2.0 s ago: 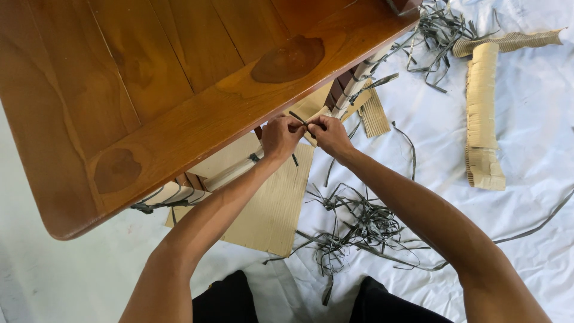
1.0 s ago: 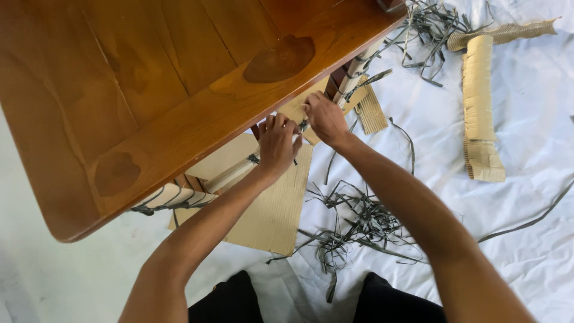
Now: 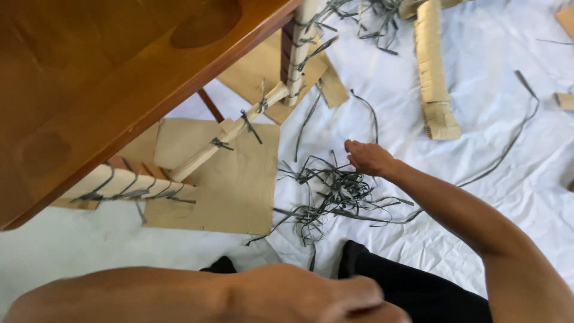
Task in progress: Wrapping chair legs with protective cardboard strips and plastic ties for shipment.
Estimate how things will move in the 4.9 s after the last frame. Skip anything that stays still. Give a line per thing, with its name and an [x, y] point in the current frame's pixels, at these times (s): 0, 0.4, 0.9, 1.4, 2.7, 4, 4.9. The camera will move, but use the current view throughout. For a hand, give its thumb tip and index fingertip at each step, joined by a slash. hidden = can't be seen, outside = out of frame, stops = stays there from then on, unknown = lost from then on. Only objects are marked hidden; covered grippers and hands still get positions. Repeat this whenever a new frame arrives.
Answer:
tangled bunch of dark plastic ties: [339, 188] [339, 188] [336, 175] [337, 145] [354, 133] stops
short dark plastic tie: hidden hidden hidden hidden [265, 156] [219, 137] [214, 154]
left hand: [352, 311]/[352, 309] [274, 254]/[292, 240] [269, 272]/[275, 253] [269, 271]/[274, 252] [214, 143]/[212, 128] [214, 162]/[219, 143] [221, 156]/[212, 146]
right hand: [348, 157]/[351, 149] [343, 157]/[344, 150] [337, 168]/[327, 160] [325, 164]/[325, 157] [282, 159]/[279, 159] [219, 125]/[225, 126] [234, 155]/[228, 161]

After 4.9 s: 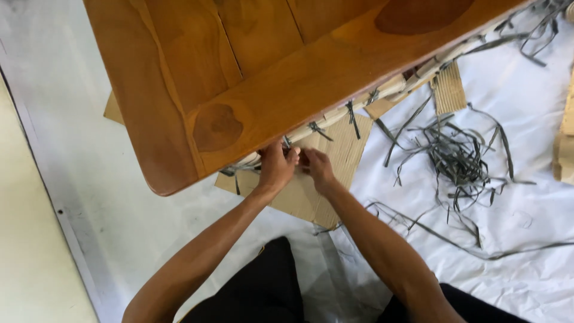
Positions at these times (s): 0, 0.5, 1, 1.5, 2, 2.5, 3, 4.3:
left hand: [297, 148]/[289, 135] [296, 153]/[287, 143] [293, 159]/[292, 142] [284, 131]/[285, 125] [270, 118]/[268, 122] [264, 138]/[263, 143] [269, 151]/[268, 149] [283, 133]/[281, 131]
right hand: [306, 146]/[298, 151] [280, 136]/[279, 148] [284, 140]/[273, 138] [283, 141]/[277, 137] [294, 153]/[292, 146] [292, 144]/[289, 140] [279, 147]/[279, 140] [284, 144]/[284, 138]

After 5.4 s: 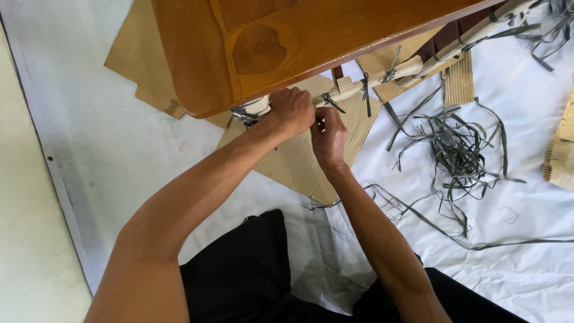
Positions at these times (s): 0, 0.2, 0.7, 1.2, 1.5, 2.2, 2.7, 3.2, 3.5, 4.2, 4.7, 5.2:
short dark plastic tie: [318, 119] [316, 118] [312, 117] [316, 111] [315, 113] [314, 114] [314, 114] [315, 114] [314, 114] [313, 113] [313, 114] [302, 125]
left hand: [310, 110]/[300, 111] [315, 103]/[300, 101] [311, 89]/[298, 76] [305, 95]/[309, 91] [305, 100]/[307, 96] [303, 105]/[308, 97] [307, 110]/[309, 98] [311, 114]/[310, 96] [307, 110]/[306, 98] [304, 94]/[306, 89] [312, 88]/[308, 69] [311, 85]/[306, 78]
right hand: [312, 117]/[315, 115] [312, 116]/[315, 115] [314, 119]/[317, 121] [316, 113]/[322, 114] [321, 110]/[321, 108] [320, 112]/[319, 109] [318, 115]/[316, 112] [317, 114]/[315, 111] [317, 115]/[316, 111] [318, 115]/[317, 114] [316, 116]/[316, 120] [301, 129]/[304, 129]

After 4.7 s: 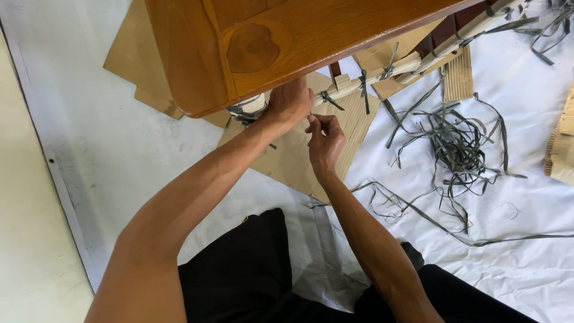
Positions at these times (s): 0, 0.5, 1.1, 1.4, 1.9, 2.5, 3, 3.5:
short dark plastic tie: [309, 114] [298, 125] [289, 110] [294, 114] [295, 115] [297, 117] [293, 114] [297, 120]
left hand: [308, 87]/[304, 68] [307, 85]/[302, 78] [297, 127]/[291, 117] [296, 123]/[301, 123] [297, 127]/[304, 131] [296, 119]/[300, 122] [296, 120]/[300, 119] [295, 122]/[300, 124]
right hand: [312, 116]/[312, 120] [298, 129]/[301, 129] [294, 98]/[296, 92] [291, 102]/[293, 94] [308, 91]/[305, 80] [300, 103]/[290, 93] [296, 120]/[300, 123] [300, 129]/[296, 133]

